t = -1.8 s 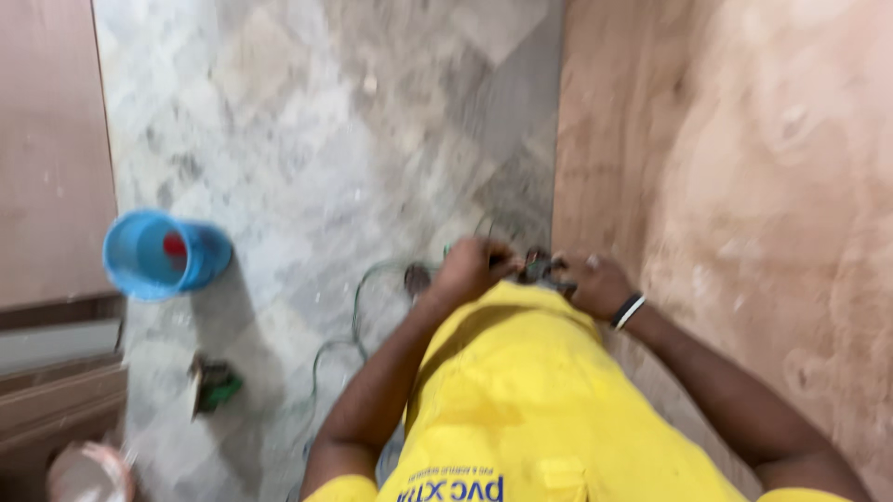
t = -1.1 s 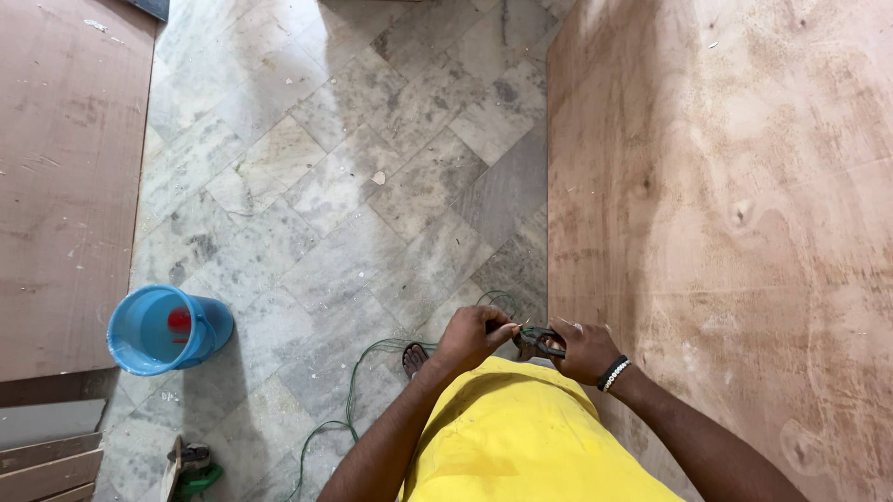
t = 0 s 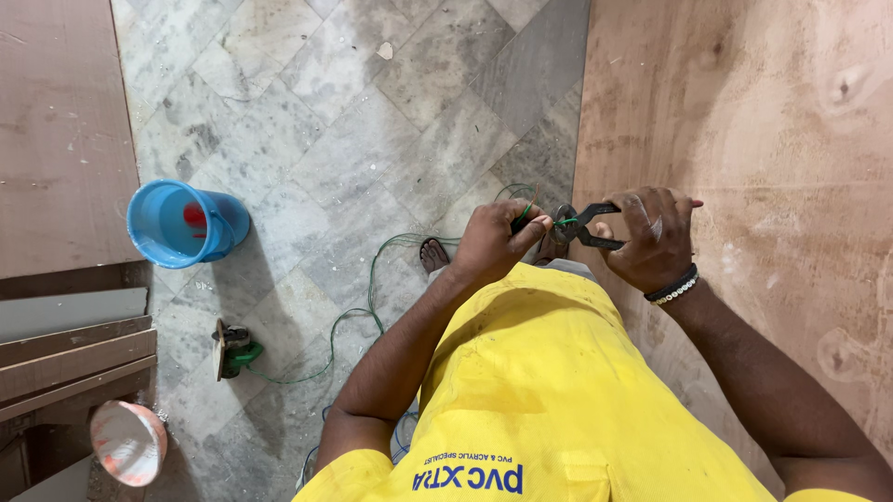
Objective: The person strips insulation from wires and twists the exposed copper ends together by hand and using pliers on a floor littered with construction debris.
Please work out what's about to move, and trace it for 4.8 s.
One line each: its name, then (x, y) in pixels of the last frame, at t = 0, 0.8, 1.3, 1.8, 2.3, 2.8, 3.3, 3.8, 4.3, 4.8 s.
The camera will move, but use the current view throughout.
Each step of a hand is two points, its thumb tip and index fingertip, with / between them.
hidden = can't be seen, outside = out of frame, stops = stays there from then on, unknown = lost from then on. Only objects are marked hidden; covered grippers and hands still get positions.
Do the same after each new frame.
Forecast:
red-handled metal pincers: (606, 224) (604, 235) (601, 243) (614, 230) (613, 222) (612, 226) (612, 234) (607, 238) (600, 236) (601, 225)
green electrical wire: (550, 222) (549, 233) (549, 238) (556, 231) (549, 225) (550, 229) (551, 237) (555, 240) (553, 235) (547, 221)
left hand: (548, 221)/(540, 225) (547, 237)/(537, 235) (551, 246)/(545, 236) (549, 232)/(540, 241) (542, 220)/(530, 244) (546, 232)/(536, 242) (551, 246)/(550, 235) (553, 246)/(547, 237) (547, 240)/(542, 233) (544, 230)/(532, 229)
right hand: (598, 218)/(613, 200) (597, 240)/(609, 214) (590, 251)/(603, 224) (607, 222)/(613, 203) (608, 211)/(611, 194) (613, 221)/(608, 202) (600, 231)/(611, 209) (590, 247)/(600, 215) (591, 242)/(602, 214) (609, 224)/(601, 200)

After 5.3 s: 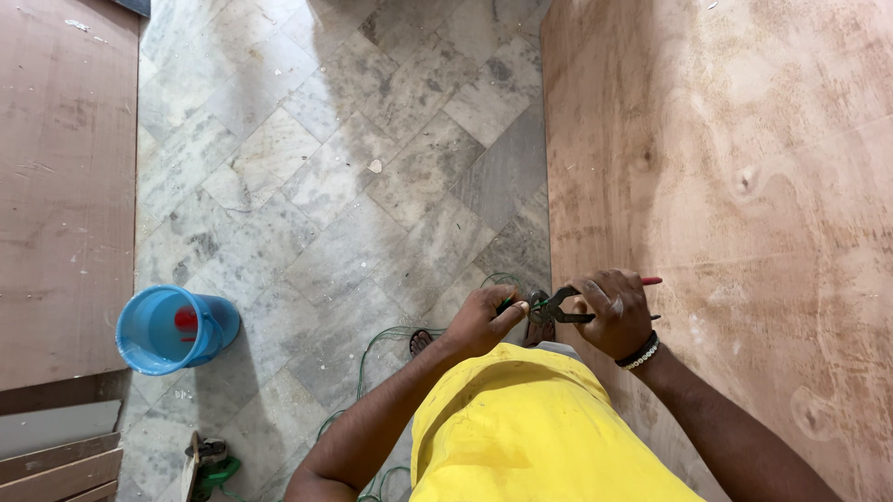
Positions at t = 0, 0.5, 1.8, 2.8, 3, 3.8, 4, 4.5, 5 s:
red-handled metal pincers: (576, 304) (572, 310) (597, 305) (607, 299) (604, 292) (595, 317) (592, 314) (582, 308) (575, 313)
green electrical wire: (526, 305) (527, 310) (530, 318) (540, 311) (544, 304) (554, 317) (548, 312) (534, 309) (533, 322)
left hand: (525, 305)/(507, 317) (525, 311)/(515, 316) (544, 328)/(534, 317) (544, 318)/(537, 312) (552, 320)/(545, 308) (548, 323)/(548, 315) (544, 314)/(541, 313) (534, 317)/(527, 324) (531, 327)/(527, 324)
right hand: (584, 298)/(574, 283) (574, 314)/(561, 285) (569, 317)/(570, 294) (564, 309)/(572, 294) (563, 291)/(572, 282) (584, 317)/(577, 300) (572, 313)/(571, 293) (549, 311)/(554, 293) (554, 320)/(550, 303)

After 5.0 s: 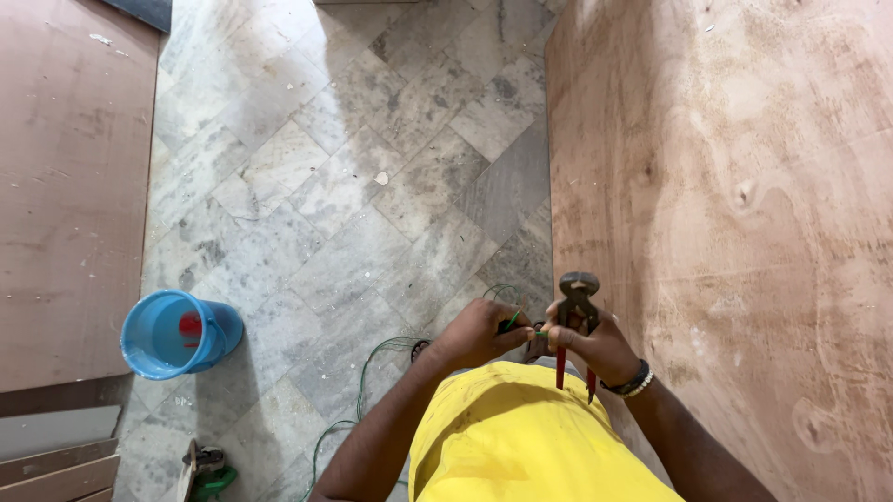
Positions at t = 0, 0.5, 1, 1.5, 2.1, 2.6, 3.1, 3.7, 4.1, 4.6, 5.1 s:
red-handled metal pincers: (576, 323) (574, 329) (594, 319) (610, 293) (607, 296) (607, 298) (601, 305) (590, 323) (597, 309) stops
green electrical wire: (534, 332) (517, 290) (520, 285) (528, 302) (528, 307) (528, 309) (530, 311) (528, 311) (528, 307) stops
left hand: (532, 336)/(528, 333) (516, 290)/(510, 305) (512, 288)/(512, 291) (522, 307)/(520, 303) (523, 311)/(521, 308) (523, 315)/(520, 310) (523, 312)/(520, 311) (522, 311)/(519, 311) (519, 305)/(521, 318) stops
right hand: (555, 330)/(551, 313) (564, 348)/(553, 324) (617, 333)/(595, 285) (623, 299)/(611, 264) (622, 296)/(610, 269) (623, 293)/(611, 270) (606, 302)/(600, 275) (600, 322)/(600, 307) (607, 301)/(609, 280) (615, 284)/(610, 265) (611, 300)/(600, 280)

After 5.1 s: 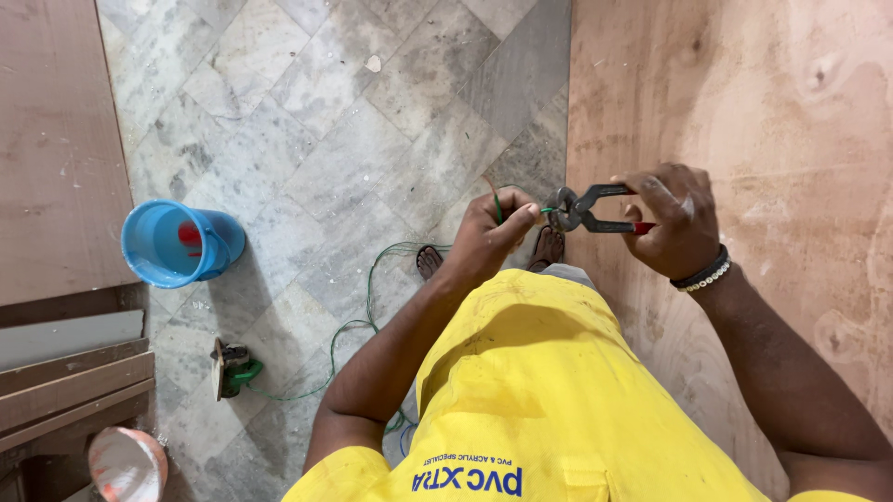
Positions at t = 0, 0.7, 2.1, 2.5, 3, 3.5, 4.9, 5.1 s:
red-handled metal pincers: (618, 209) (596, 226) (600, 228) hidden hidden hidden hidden hidden
green electrical wire: (543, 211) (526, 214) (490, 202) (560, 199) (536, 198) (526, 198) (525, 216) (527, 203)
left hand: (534, 209)/(534, 224) (536, 219)/(535, 213) (478, 201)/(487, 207) (550, 195)/(557, 206) (528, 198)/(538, 206) (522, 200)/(532, 209) (531, 222)/(533, 209) (525, 208)/(530, 201)
right hand: (634, 206)/(624, 184) (606, 232)/(601, 203) (602, 259)/(598, 224) outside unknown

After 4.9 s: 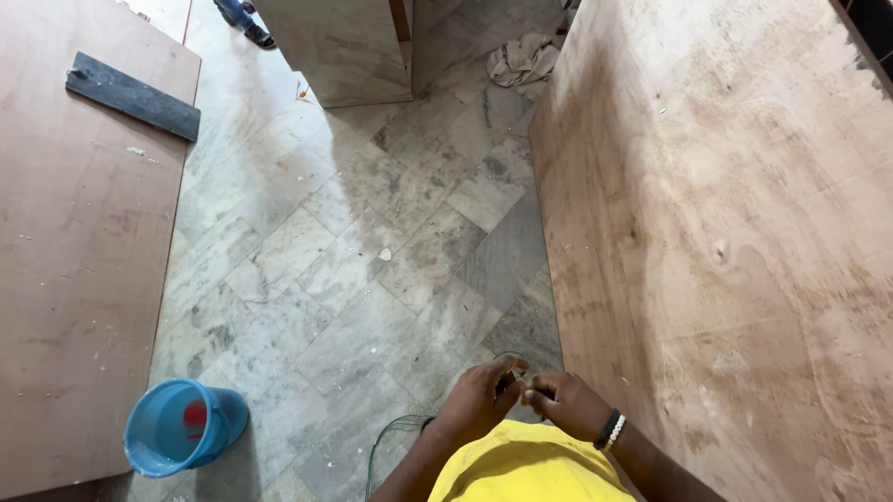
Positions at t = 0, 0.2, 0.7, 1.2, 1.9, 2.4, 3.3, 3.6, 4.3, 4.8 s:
green electrical wire: (518, 379) (518, 366) (510, 369) (496, 388) (521, 371) (516, 361) (518, 365) (513, 361) (525, 370) (541, 371)
left hand: (521, 385)/(522, 372) (515, 371)/(519, 364) (508, 372)/(515, 381) (504, 396)/(498, 402) (518, 371)/(521, 389) (514, 363)/(517, 387) (521, 363)/(523, 381) (516, 357)/(509, 375) (522, 373)/(525, 389) (545, 379)/(533, 396)
right hand: (527, 395)/(529, 404) (532, 374)/(528, 382) (527, 376)/(523, 381) (516, 416)/(519, 419) (536, 370)/(532, 384) (532, 369)/(528, 373) (543, 373)/(532, 384) (538, 379)/(534, 393) (546, 371)/(546, 393) (544, 377)/(544, 383)

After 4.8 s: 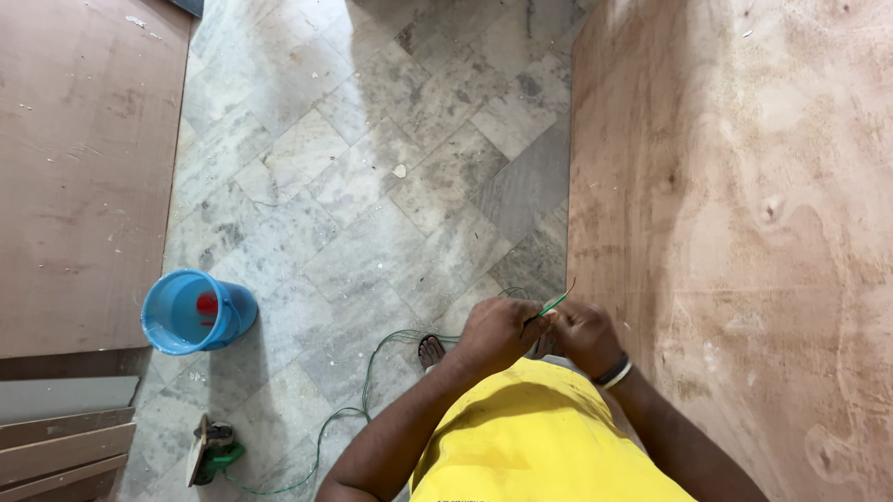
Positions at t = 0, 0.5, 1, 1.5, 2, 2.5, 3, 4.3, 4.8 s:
green electrical wire: (548, 307) (553, 309) (543, 292) (538, 285) (538, 282) (550, 304) (537, 306) (528, 307) (524, 309)
left hand: (552, 316)/(536, 329) (558, 320)/(539, 339) (547, 300)/(533, 327) (543, 289)/(528, 315) (540, 284)/(523, 311) (555, 313)/(547, 316) (540, 306)/(537, 326) (537, 309)/(528, 311) (529, 316)/(529, 310)
right hand: (550, 313)/(549, 319) (562, 302)/(557, 308) (567, 306)/(566, 302) (559, 322)/(561, 321) (558, 328)/(560, 333) (579, 304)/(575, 302) (563, 329)/(561, 328) (547, 316)/(551, 320) (546, 327)/(544, 339)

